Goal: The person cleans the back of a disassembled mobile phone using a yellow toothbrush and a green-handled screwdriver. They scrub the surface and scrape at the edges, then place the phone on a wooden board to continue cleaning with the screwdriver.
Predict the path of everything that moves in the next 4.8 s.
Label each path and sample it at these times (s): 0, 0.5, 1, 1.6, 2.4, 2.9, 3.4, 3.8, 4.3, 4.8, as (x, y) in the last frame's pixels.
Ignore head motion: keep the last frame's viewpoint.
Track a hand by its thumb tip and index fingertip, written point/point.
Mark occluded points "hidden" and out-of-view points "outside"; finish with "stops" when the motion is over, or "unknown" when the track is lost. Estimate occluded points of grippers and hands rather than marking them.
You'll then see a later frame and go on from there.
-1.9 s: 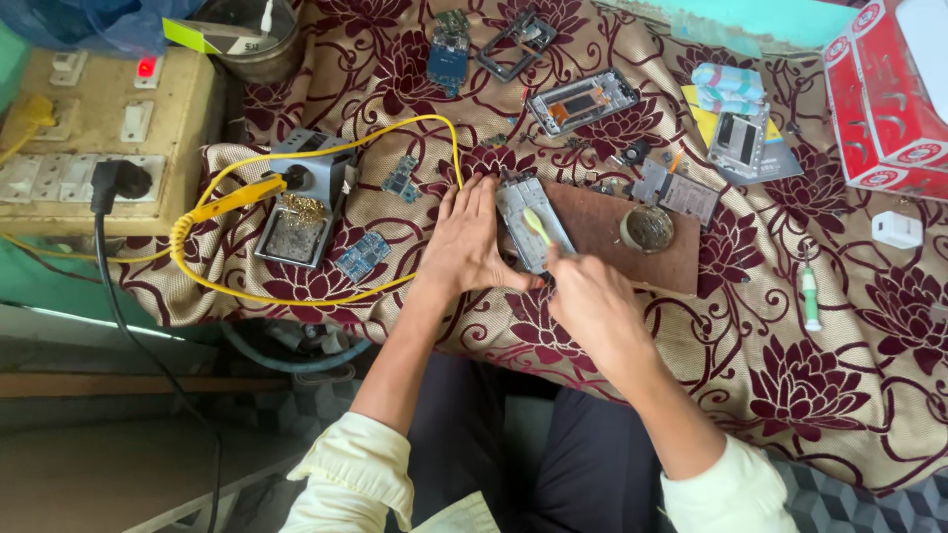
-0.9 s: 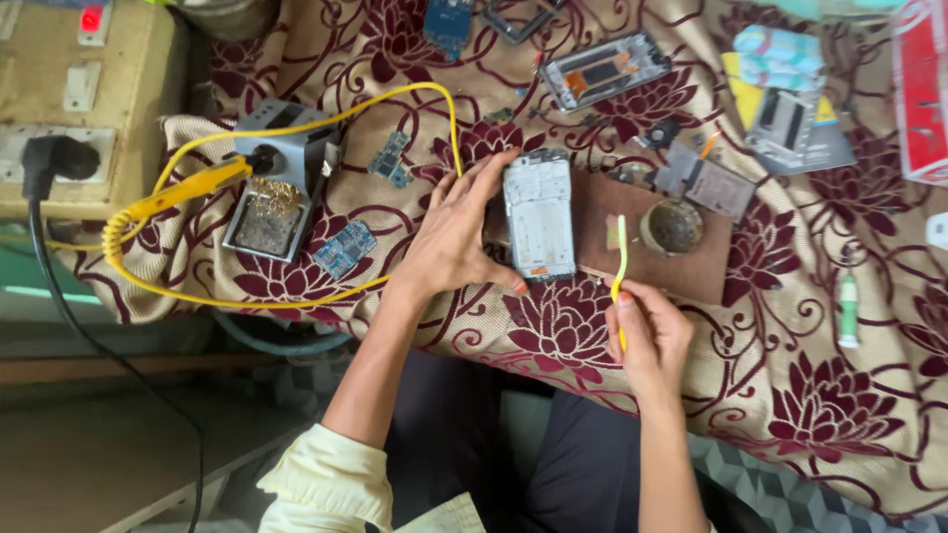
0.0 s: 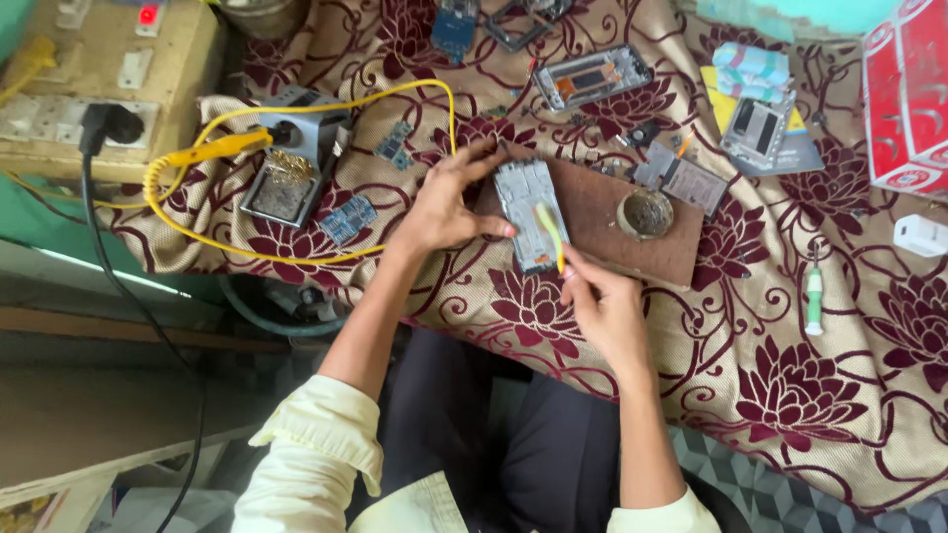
disassembled phone with silver back and black screen: (530, 216) (535, 213) (532, 214) (536, 201) (540, 199) (541, 202) (539, 188) (540, 192) (546, 220) (529, 218)
yellow toothbrush: (560, 255) (564, 218) (561, 233) (562, 220) (557, 241) (561, 253) (594, 232) (591, 224) (578, 262) (562, 255)
left hand: (512, 238)/(505, 151) (516, 237)/(506, 156) (514, 240)/(503, 157) (527, 234)/(485, 175) (520, 234)/(513, 193) (519, 239)/(512, 197) (517, 240)/(513, 197) (515, 244)/(514, 205) (492, 218)/(516, 198) (531, 285)/(519, 177)
right hand: (571, 272)/(565, 241) (592, 252)/(567, 228) (587, 257)/(566, 231) (565, 261)/(555, 235) (574, 275)/(571, 262) (577, 284)/(573, 275) (585, 279)/(579, 255) (583, 272)/(577, 235) (594, 288)/(587, 260) (576, 283)/(563, 251)

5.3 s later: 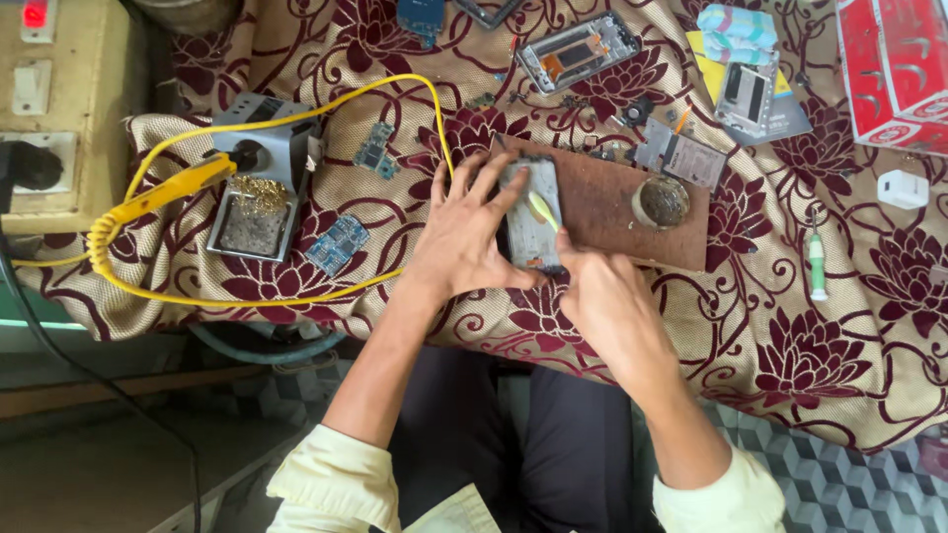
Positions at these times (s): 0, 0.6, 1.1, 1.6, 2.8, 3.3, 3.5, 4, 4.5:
yellow toothbrush: (564, 237) (571, 269) (575, 271) (572, 223) (572, 240) (567, 257) (576, 271) (572, 259) (568, 240)
right hand: (583, 293)/(566, 246) (587, 314)/(572, 262) (585, 320)/(577, 261) (600, 272)/(567, 223) (578, 290)/(574, 253) (580, 305)/(574, 262) (593, 328)/(581, 293) (587, 281)/(573, 238) (570, 296)/(578, 228)

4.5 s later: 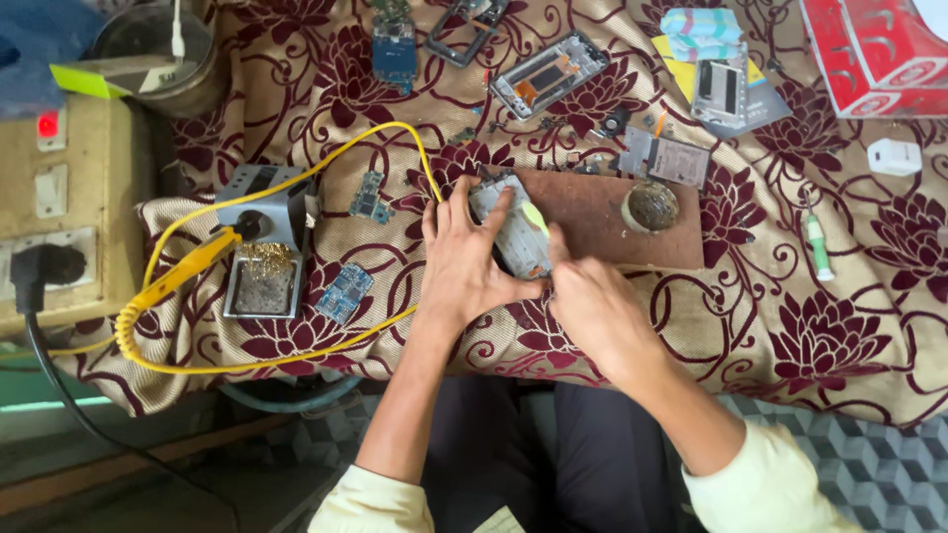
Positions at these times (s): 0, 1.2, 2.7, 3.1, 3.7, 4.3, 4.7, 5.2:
disassembled phone with silver back and black screen: (515, 227) (511, 225) (523, 227) (526, 233) (523, 223) (520, 224) (521, 223) (549, 209)
yellow toothbrush: (558, 249) (563, 264) (573, 238) (535, 274) (575, 223) (560, 287) (596, 208) (597, 216)
left hand: (538, 294)/(505, 191) (537, 294)/(500, 189) (546, 299)/(481, 184) (540, 299)/(483, 187) (549, 287)/(470, 186) (542, 295)/(466, 182) (533, 302)/(476, 170) (520, 270)/(493, 183)
right hand: (569, 302)/(567, 236) (582, 303)/(571, 254) (571, 274)/(576, 275) (549, 288)/(563, 286) (566, 283)/(572, 283) (586, 301)/(587, 304) (560, 247)/(580, 218) (571, 245)/(572, 226)

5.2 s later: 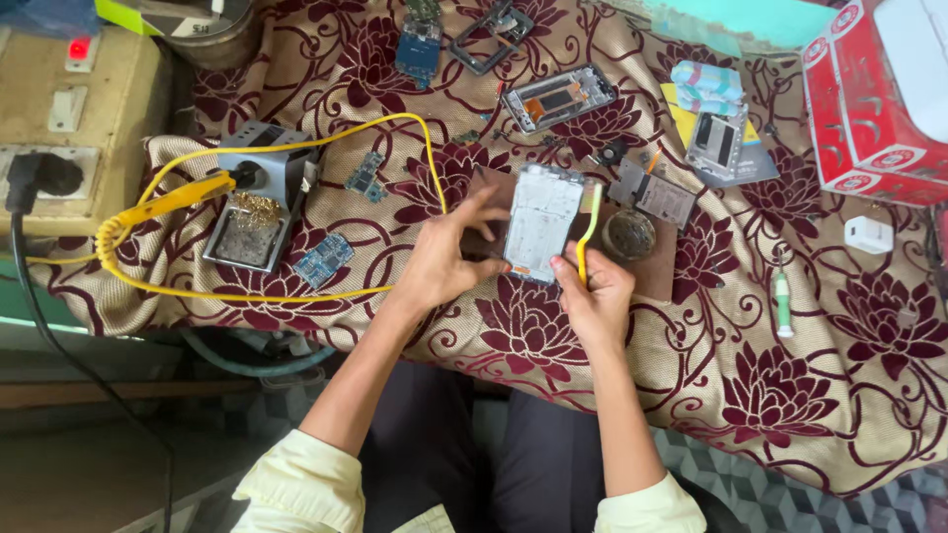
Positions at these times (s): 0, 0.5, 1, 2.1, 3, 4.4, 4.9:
disassembled phone with silver back and black screen: (541, 224) (545, 233) (532, 246) (522, 235) (518, 241) (517, 245) (513, 251)
yellow toothbrush: (585, 240) (570, 251) (566, 252) (545, 254) (564, 243) (552, 259) (543, 279)
left hand: (504, 274)/(493, 189) (519, 250)/(501, 252) (527, 245)/(489, 251) (498, 223)/(486, 237) (493, 221)/(494, 232) (497, 220)/(491, 236) (500, 224)/(486, 240)
right hand: (556, 262)/(561, 246) (535, 266)/(545, 267) (549, 254)/(541, 253) (551, 260)/(551, 250) (567, 264)/(566, 253) (570, 266)/(567, 275) (559, 283)/(566, 290)

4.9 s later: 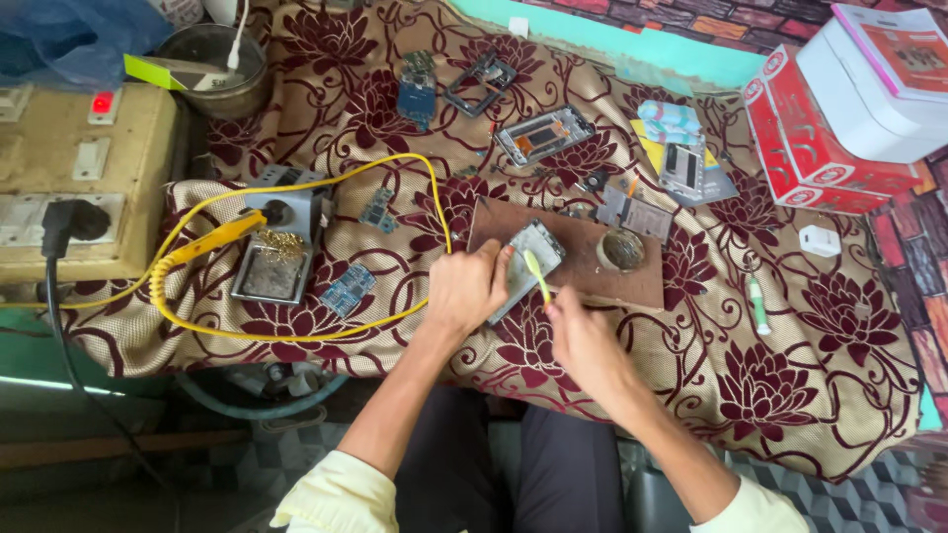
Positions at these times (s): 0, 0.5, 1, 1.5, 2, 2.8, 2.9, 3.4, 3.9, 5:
disassembled phone with silver back and black screen: (518, 271) (521, 272) (523, 269) (520, 270) (520, 273) (526, 274) (526, 274) (531, 276) (534, 276) (516, 245)
yellow toothbrush: (547, 296) (571, 297) (567, 300) (578, 292) (563, 299) (604, 265) (597, 261) (599, 261) (601, 268) (614, 298)
left hand: (506, 247)/(492, 263) (510, 249)/(494, 264) (510, 248)/(494, 263) (511, 248)/(497, 263) (511, 250)/(496, 265) (511, 251)/(501, 264) (513, 252)/(500, 265) (516, 253)/(500, 267) (515, 256)/(500, 268) (491, 266)/(511, 242)
right hand: (562, 298)/(568, 305) (574, 303)/(576, 301) (578, 307)/(581, 310) (585, 309)/(580, 315) (577, 313)/(569, 319) (553, 277)/(573, 254) (547, 272)/(561, 249) (547, 281)/(560, 255) (554, 287)/(556, 276) (609, 324)/(610, 316)

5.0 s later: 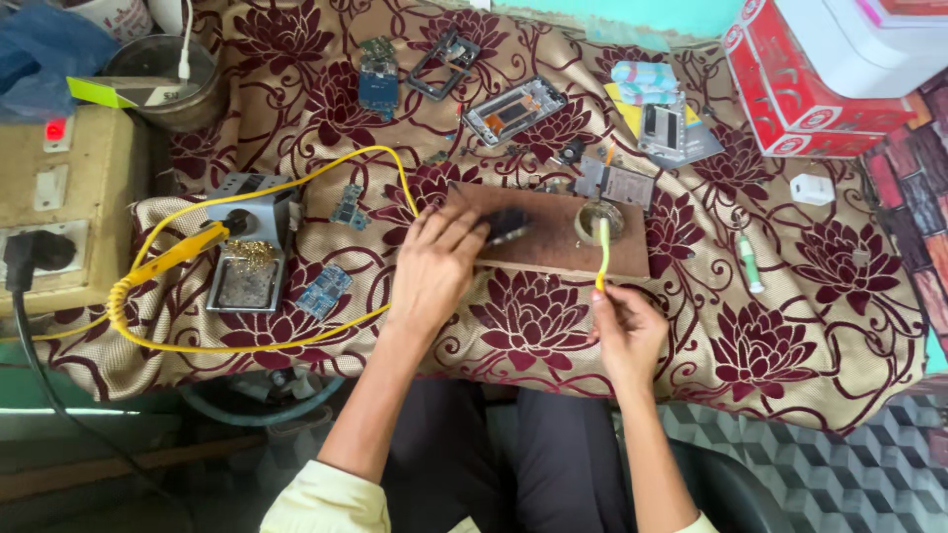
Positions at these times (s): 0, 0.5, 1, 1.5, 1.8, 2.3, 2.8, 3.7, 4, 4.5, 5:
disassembled phone with silver back and black screen: (492, 228) (498, 209) (475, 231) (474, 248) (477, 249) (481, 262) (484, 272) (478, 269) (483, 274) (421, 276) (489, 277)
yellow toothbrush: (603, 269) (613, 278) (616, 281) (595, 268) (592, 214) (571, 246) (693, 240) stops
green-handled screwdriver: (747, 256) (747, 256) (747, 256) (747, 256) (747, 256) (747, 256) (737, 244) (740, 262) (675, 277) (597, 291) (608, 299)
left hand: (469, 253)/(486, 226) (482, 242)/(470, 225) (481, 274)/(458, 203) (466, 293)/(470, 219) (467, 293)/(474, 226) (473, 305)/(479, 232) (494, 301)/(475, 244) (493, 295)/(460, 246) (499, 303)/(466, 253) (374, 243)/(476, 284) (508, 306)/(474, 251)
right hand: (600, 297)/(601, 288) (602, 301)/(602, 292) (591, 303)/(601, 285) (582, 293)/(579, 297) (582, 248)/(577, 257) (579, 270)/(579, 246) (739, 253)/(742, 243) (745, 282)/(752, 275) (682, 295)/(698, 276) (604, 309)/(595, 296) (610, 308)/(613, 304)

